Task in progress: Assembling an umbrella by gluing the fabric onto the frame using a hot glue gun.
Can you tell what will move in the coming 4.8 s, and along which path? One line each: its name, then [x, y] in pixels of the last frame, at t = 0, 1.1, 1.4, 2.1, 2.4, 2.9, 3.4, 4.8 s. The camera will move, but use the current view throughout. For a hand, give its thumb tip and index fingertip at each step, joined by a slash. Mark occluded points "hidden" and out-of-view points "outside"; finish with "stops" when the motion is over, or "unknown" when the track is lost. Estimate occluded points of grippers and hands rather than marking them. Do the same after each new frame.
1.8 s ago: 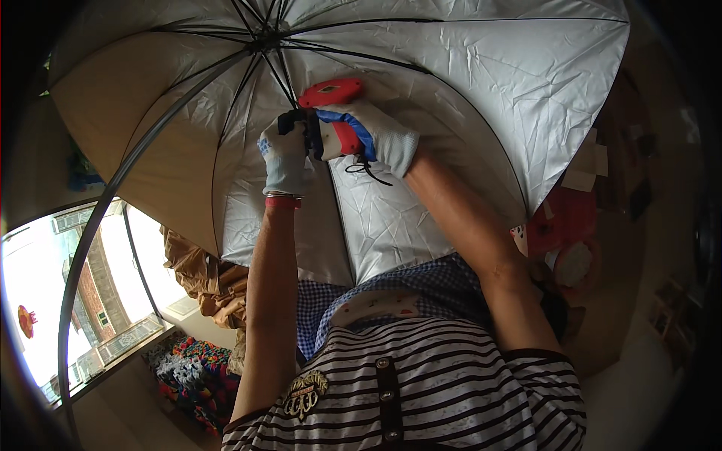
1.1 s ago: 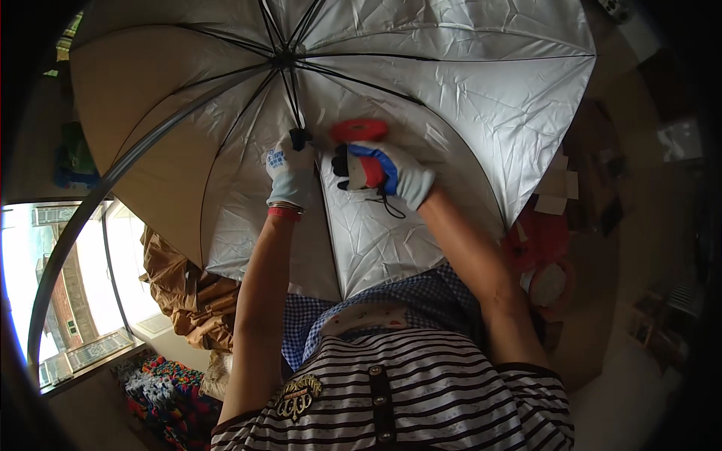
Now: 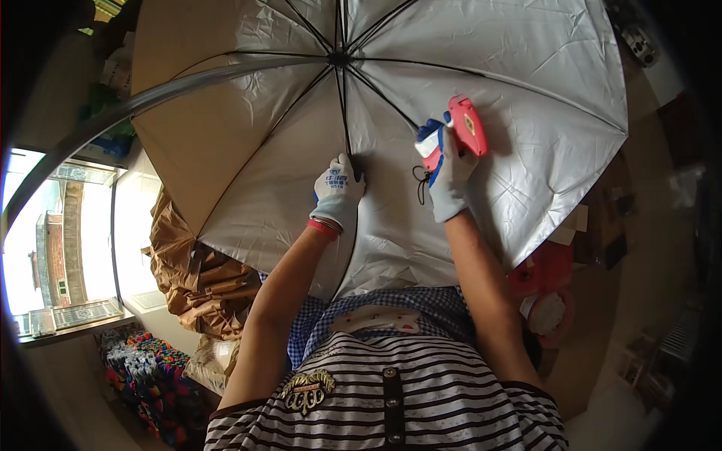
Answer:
open silver-lined umbrella: [340, 61] [355, 64] [351, 67] [352, 65] [356, 66] [360, 58] [337, 68] [320, 68]
red glue gun: [464, 127] [383, 130] [381, 141] [387, 137] [395, 134] [391, 118] [383, 176] [400, 218]
left hand: [364, 176]/[343, 163] [351, 137]/[351, 132] [347, 138]/[349, 135] [348, 138]/[352, 137] [351, 137]/[355, 135] [358, 132]/[357, 131] [334, 153]/[330, 150] [336, 165]/[302, 141]
right hand: [442, 126]/[440, 121] [372, 136]/[369, 143] [369, 152]/[369, 159] [385, 140]/[368, 139] [388, 136]/[372, 135] [367, 132]/[362, 127] [379, 180]/[362, 182] [382, 234]/[379, 224]

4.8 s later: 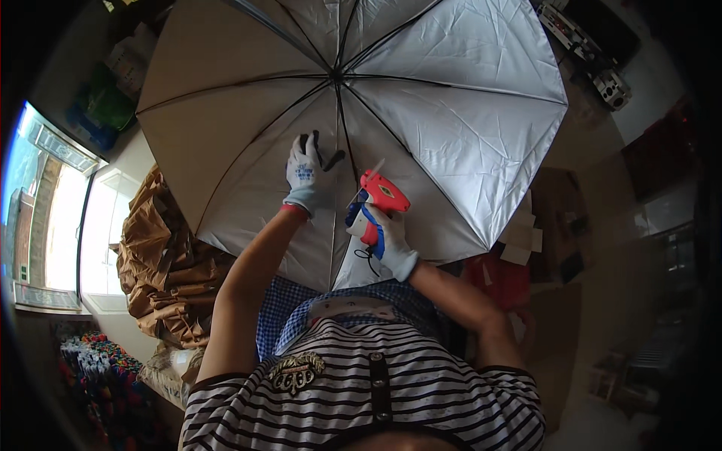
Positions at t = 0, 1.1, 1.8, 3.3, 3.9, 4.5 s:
red glue gun: [384, 195] [432, 153] [379, 132] [381, 138] [389, 132] [387, 126]
left hand: [334, 155]/[311, 131] [351, 176]/[345, 156] [352, 139]/[349, 136] [349, 138]/[350, 140] [357, 137]/[357, 140] [351, 137]/[348, 141]
right hand: [369, 206]/[366, 201] [425, 158]/[427, 154] [365, 138]/[364, 146] [378, 140]/[367, 132] [382, 135]/[375, 130] [379, 126]/[366, 129]

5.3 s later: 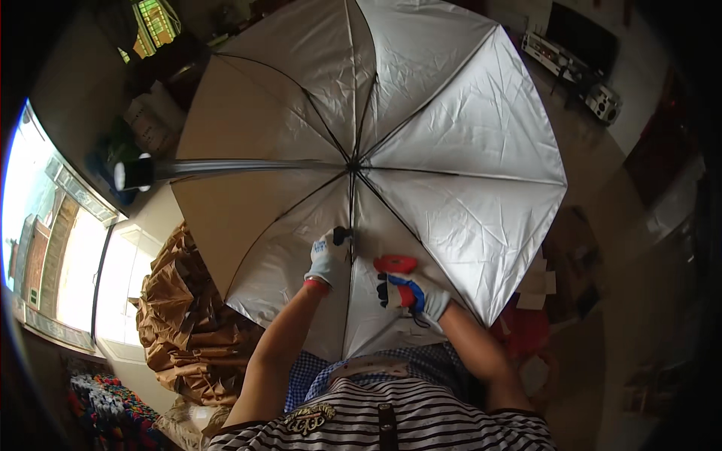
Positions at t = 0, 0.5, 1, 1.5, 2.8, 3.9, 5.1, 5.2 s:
open silver-lined umbrella: [353, 168] [347, 172] [348, 168] [342, 175] [342, 175] [342, 170] [333, 175] [332, 173]
red glue gun: [396, 267] [368, 293] [356, 287] [351, 290] [333, 283] [367, 282] [376, 284] [374, 281]
left hand: [348, 237]/[347, 235] [295, 279]/[300, 278] [290, 274]/[291, 275] [226, 268]/[233, 245] [146, 228]/[136, 215] [200, 317]/[198, 303] [218, 329]/[216, 316] [219, 328]/[218, 315]
right hand: [390, 271]/[379, 275] [365, 303]/[358, 300] [354, 296]/[346, 293] [349, 298]/[343, 296] [333, 289]/[330, 285] [363, 297]/[355, 287] [369, 296]/[360, 284] [370, 295]/[361, 284]

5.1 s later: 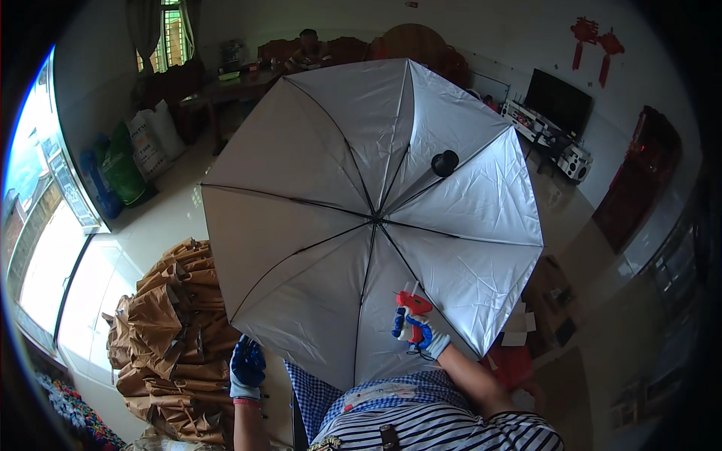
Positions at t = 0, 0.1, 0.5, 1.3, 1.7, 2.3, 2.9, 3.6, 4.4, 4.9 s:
open silver-lined umbrella: [376, 219] [374, 218] [377, 217] [400, 226] [398, 229] [384, 203] [400, 204] [402, 204] [403, 203] [417, 206]
red glue gun: [414, 306] [412, 304] [414, 305] [433, 289] [451, 271] [435, 274] [422, 266] [411, 247] stops
left hand: [256, 352]/[254, 338] [255, 351]/[254, 338] [248, 347]/[248, 333] [361, 317]/[366, 313] [385, 288]/[375, 284] [338, 243]/[332, 240] [382, 259]/[375, 249] [386, 254]/[383, 251] [387, 251]/[384, 249] [401, 249]/[397, 247]
right hand: [410, 315]/[399, 308] [410, 315]/[400, 307] [411, 315]/[401, 307] [428, 302]/[419, 294] [445, 277]/[437, 271] [430, 281]/[423, 275] [414, 273]/[412, 268] [405, 252]/[402, 258] [409, 255]/[401, 248] [407, 259]/[400, 252]

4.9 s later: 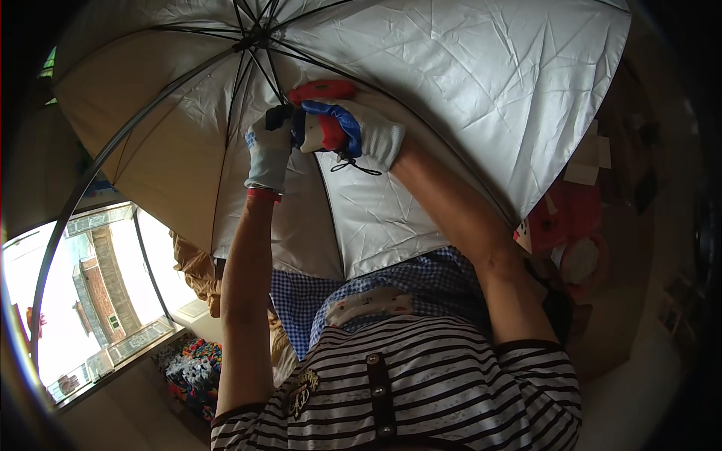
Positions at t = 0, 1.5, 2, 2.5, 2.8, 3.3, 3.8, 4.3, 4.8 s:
open silver-lined umbrella: [257, 42] [213, 66] [215, 52] [241, 56] [234, 57] [246, 49] [246, 44] [247, 45] [240, 50]
red glue gun: [324, 96] [280, 109] [263, 131] [310, 111] [295, 98] [303, 101] [309, 98] [313, 96] [297, 97]
left hand: [287, 115]/[287, 110] [272, 133]/[262, 131] [228, 126]/[225, 128] [217, 126]/[210, 118] [268, 138]/[261, 129] [278, 115]/[278, 110] [272, 113]/[273, 110] [280, 114]/[282, 111] [275, 118]/[277, 114]
right hand: [309, 124]/[295, 115] [269, 121]/[262, 130] [260, 131]/[246, 133] [292, 126]/[288, 121] [281, 115]/[289, 117] [290, 119]/[293, 121] [298, 110]/[292, 101] [301, 117]/[291, 109] [283, 111]/[281, 115]

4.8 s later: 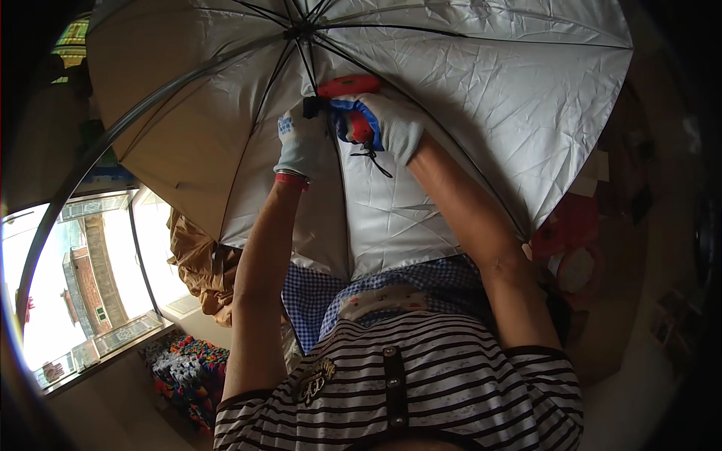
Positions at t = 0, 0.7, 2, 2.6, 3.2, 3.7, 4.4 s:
open silver-lined umbrella: [301, 34] [287, 62] [314, 78] [319, 75] [315, 79] [316, 72] [318, 79]
red glue gun: [349, 90] [353, 143] [371, 140] [382, 133] [379, 132] [375, 119] [395, 141]
left hand: [321, 109]/[321, 106] [298, 142]/[284, 132] [345, 149]/[347, 143] [346, 146]/[348, 140] [345, 149]/[346, 143] [351, 140]/[352, 138] [349, 150]/[349, 146]
right hand: [335, 102]/[330, 106] [345, 166]/[345, 152] [360, 154]/[367, 153] [369, 147]/[368, 137] [373, 144]/[360, 146] [360, 144]/[351, 140] [380, 158]/[376, 163]

